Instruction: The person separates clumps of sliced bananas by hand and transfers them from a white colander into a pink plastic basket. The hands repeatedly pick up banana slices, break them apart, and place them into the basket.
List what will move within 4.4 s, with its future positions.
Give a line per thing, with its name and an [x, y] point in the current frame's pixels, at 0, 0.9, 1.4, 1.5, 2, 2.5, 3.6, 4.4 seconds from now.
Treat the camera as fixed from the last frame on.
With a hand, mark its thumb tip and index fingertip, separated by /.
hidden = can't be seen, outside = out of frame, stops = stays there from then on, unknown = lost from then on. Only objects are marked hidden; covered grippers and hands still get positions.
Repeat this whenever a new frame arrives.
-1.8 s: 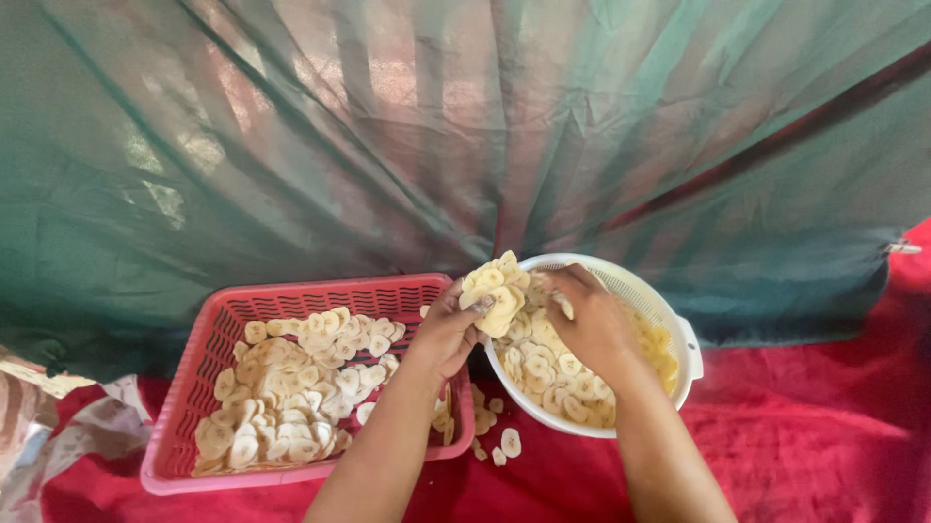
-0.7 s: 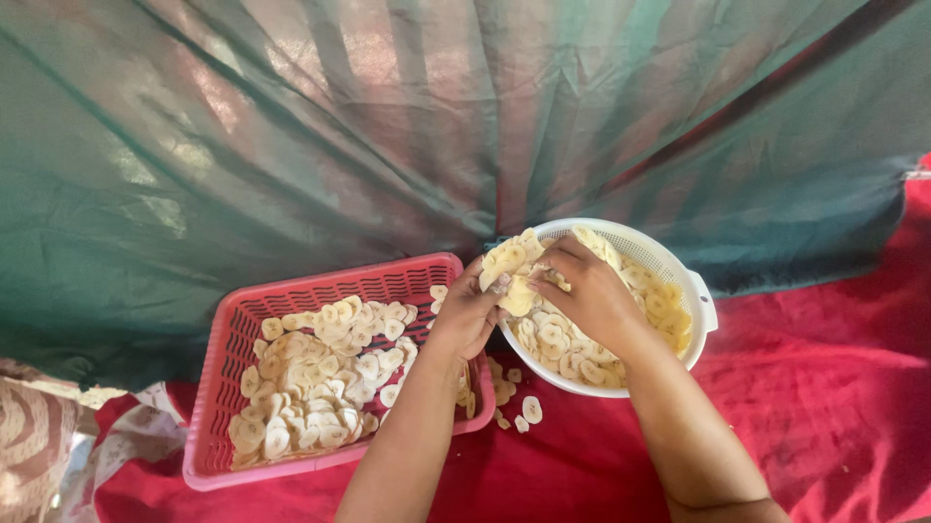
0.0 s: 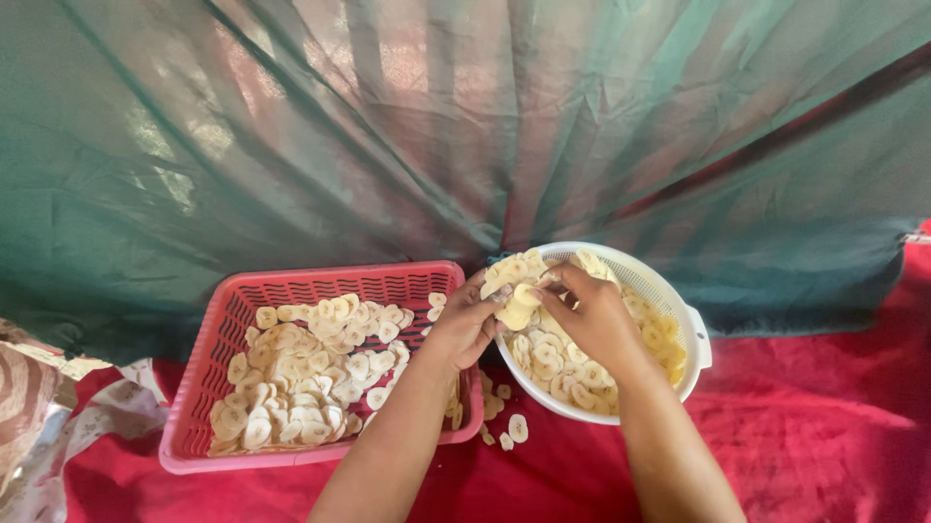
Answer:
clump of banana slices: [514, 285] [520, 265] [524, 268] [524, 268] [518, 271] [526, 266] [526, 261] [530, 270]
left hand: [508, 293]/[513, 268] [518, 288]/[516, 252] [530, 295]/[524, 256] [530, 294]/[524, 256] [528, 294]/[520, 258] [527, 280]/[525, 252] [535, 283]/[528, 249] [535, 289]/[534, 253]
right hand: [535, 295]/[545, 275] [536, 294]/[535, 278] [547, 288]/[546, 275] [552, 282]/[552, 269] [547, 308]/[535, 284] [556, 282]/[559, 268] [547, 283]/[546, 270] [546, 274]/[552, 248]

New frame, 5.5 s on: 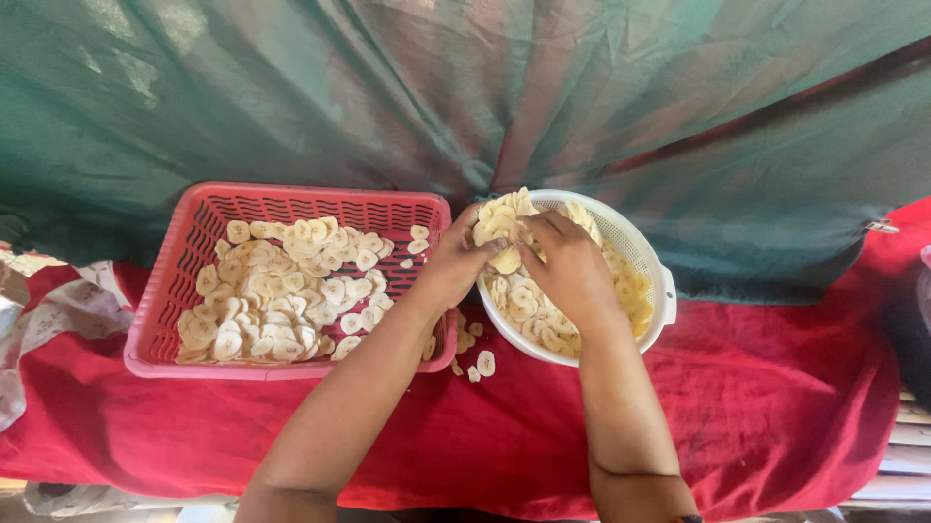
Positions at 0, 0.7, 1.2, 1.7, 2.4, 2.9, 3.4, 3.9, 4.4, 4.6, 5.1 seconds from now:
clump of banana slices: [503, 224] [499, 216] [506, 218] [499, 215] [511, 229] [515, 233] [514, 242] [517, 244] [501, 233] stops
left hand: [505, 242]/[506, 208] [485, 223]/[494, 195] [494, 233]/[501, 196] [489, 226]/[493, 193] [504, 243]/[511, 208] [502, 243]/[512, 209] [508, 247]/[521, 215] [504, 241]/[519, 217] [506, 235]/[508, 213] stops
right hand: [521, 247]/[523, 221] [532, 241]/[526, 225] [528, 235]/[533, 223] [523, 243]/[526, 224] [542, 227]/[554, 209] [565, 212]/[571, 203] [559, 217]/[568, 189] [543, 226]/[546, 214] [516, 246]/[525, 221] [519, 246]/[525, 220] [546, 227]/[545, 212]

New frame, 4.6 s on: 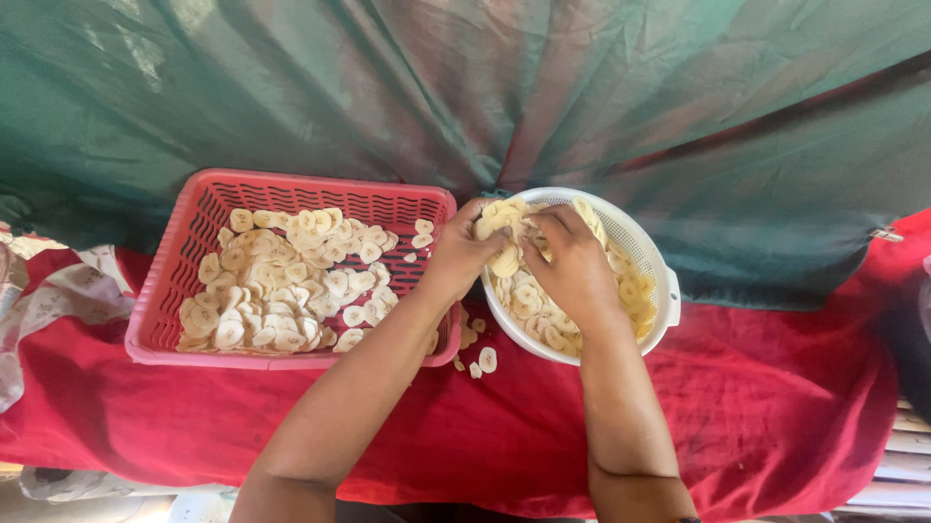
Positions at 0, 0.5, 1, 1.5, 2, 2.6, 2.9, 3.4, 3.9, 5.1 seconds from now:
clump of banana slices: [502, 230] [505, 228] [502, 226] [504, 224] [506, 228] [505, 214] [505, 211] [506, 219] [514, 225] [515, 229]
left hand: [510, 232]/[511, 208] [506, 228]/[507, 206] [505, 227]/[507, 204] [501, 224]/[504, 202] [505, 226]/[515, 210] [493, 228]/[502, 195] [492, 225]/[500, 192] [496, 229]/[506, 197] [514, 227]/[516, 207] [505, 222]/[513, 210]
right hand: [523, 243]/[529, 216] [550, 224]/[549, 209] [548, 233]/[540, 218] [589, 202]/[598, 192] [528, 240]/[524, 217] [601, 224]/[599, 204] [597, 318]/[571, 308] [583, 312]/[571, 289] [552, 229]/[561, 218] [538, 236]/[541, 223]

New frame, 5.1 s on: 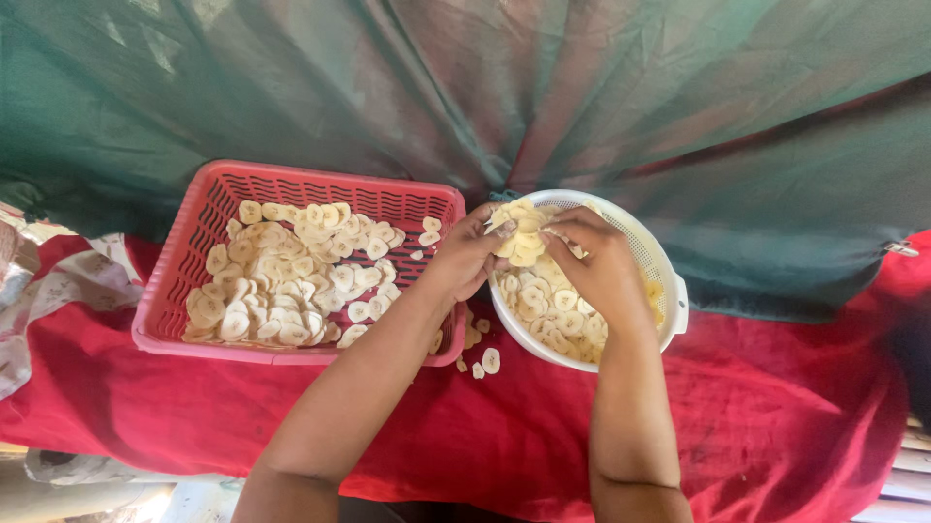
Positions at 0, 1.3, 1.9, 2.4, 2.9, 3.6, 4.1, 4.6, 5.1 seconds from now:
left hand: [511, 225]/[520, 214] [531, 238]/[531, 218] [523, 240]/[524, 222] [525, 230]/[528, 218] [528, 239]/[529, 217] [525, 237]/[527, 217] [529, 237]/[529, 220] [528, 239]/[529, 223] [516, 239]/[528, 208]
right hand: [544, 240]/[547, 227] [559, 233]/[563, 222] [578, 223]/[578, 205] [554, 236]/[562, 224] [555, 232]/[560, 220] [569, 234]/[566, 212] [588, 221]/[585, 206] [565, 229]/[568, 217] [541, 255]/[543, 230]

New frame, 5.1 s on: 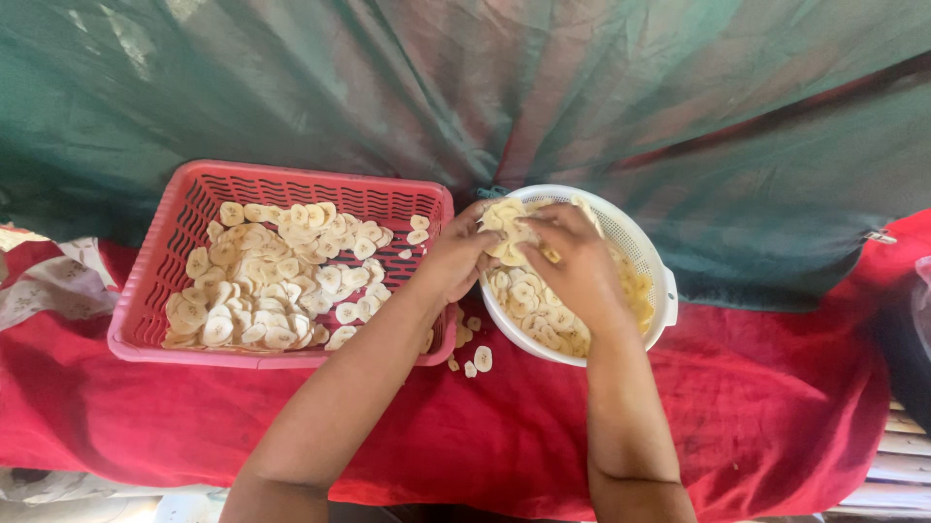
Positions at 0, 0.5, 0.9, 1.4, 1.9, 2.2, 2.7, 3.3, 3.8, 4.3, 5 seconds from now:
left hand: [500, 236]/[511, 205] [507, 230]/[516, 218] [487, 215]/[506, 202] [484, 213]/[501, 199] [494, 224]/[517, 208] [495, 220]/[513, 211] [495, 223]/[511, 207] [501, 237]/[513, 215] [506, 232]/[519, 224] [497, 228]/[511, 218] [505, 228]/[514, 224]
right hand: [525, 252]/[527, 227] [527, 248]/[524, 220] [533, 256]/[527, 237] [569, 215]/[573, 211] [523, 248]/[523, 234] [552, 218]/[556, 210] [545, 231]/[546, 213] [571, 215]/[573, 198] [527, 248]/[530, 223] [567, 228]/[575, 221] [572, 213]/[576, 205]

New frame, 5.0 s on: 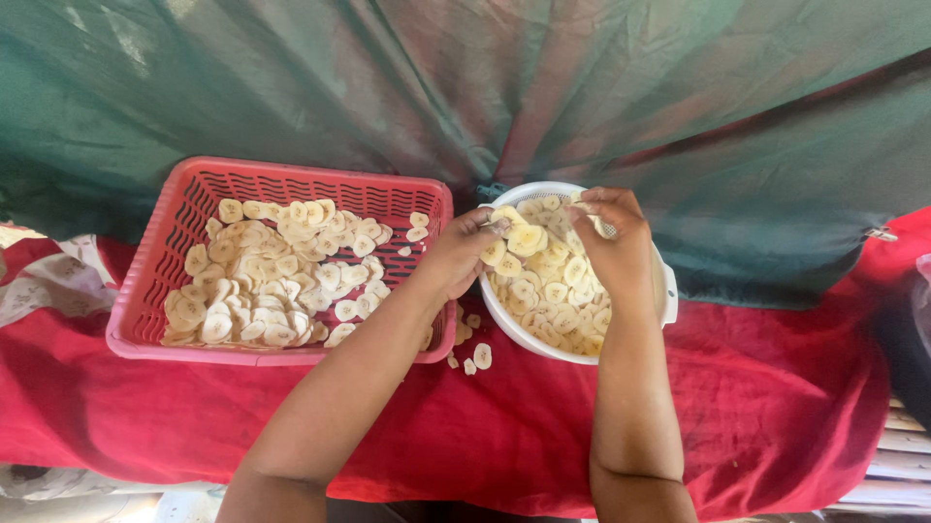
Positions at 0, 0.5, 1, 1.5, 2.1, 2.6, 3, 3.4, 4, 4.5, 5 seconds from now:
right hand: [572, 210]/[576, 201] [531, 240]/[543, 223] [558, 224]/[558, 206] [553, 227]/[551, 213] [556, 223]/[556, 208] [537, 233]/[538, 218] [557, 225]/[557, 212] [537, 235]/[543, 211] [572, 215]/[583, 194] [580, 210]/[585, 198] [539, 233]/[535, 212]

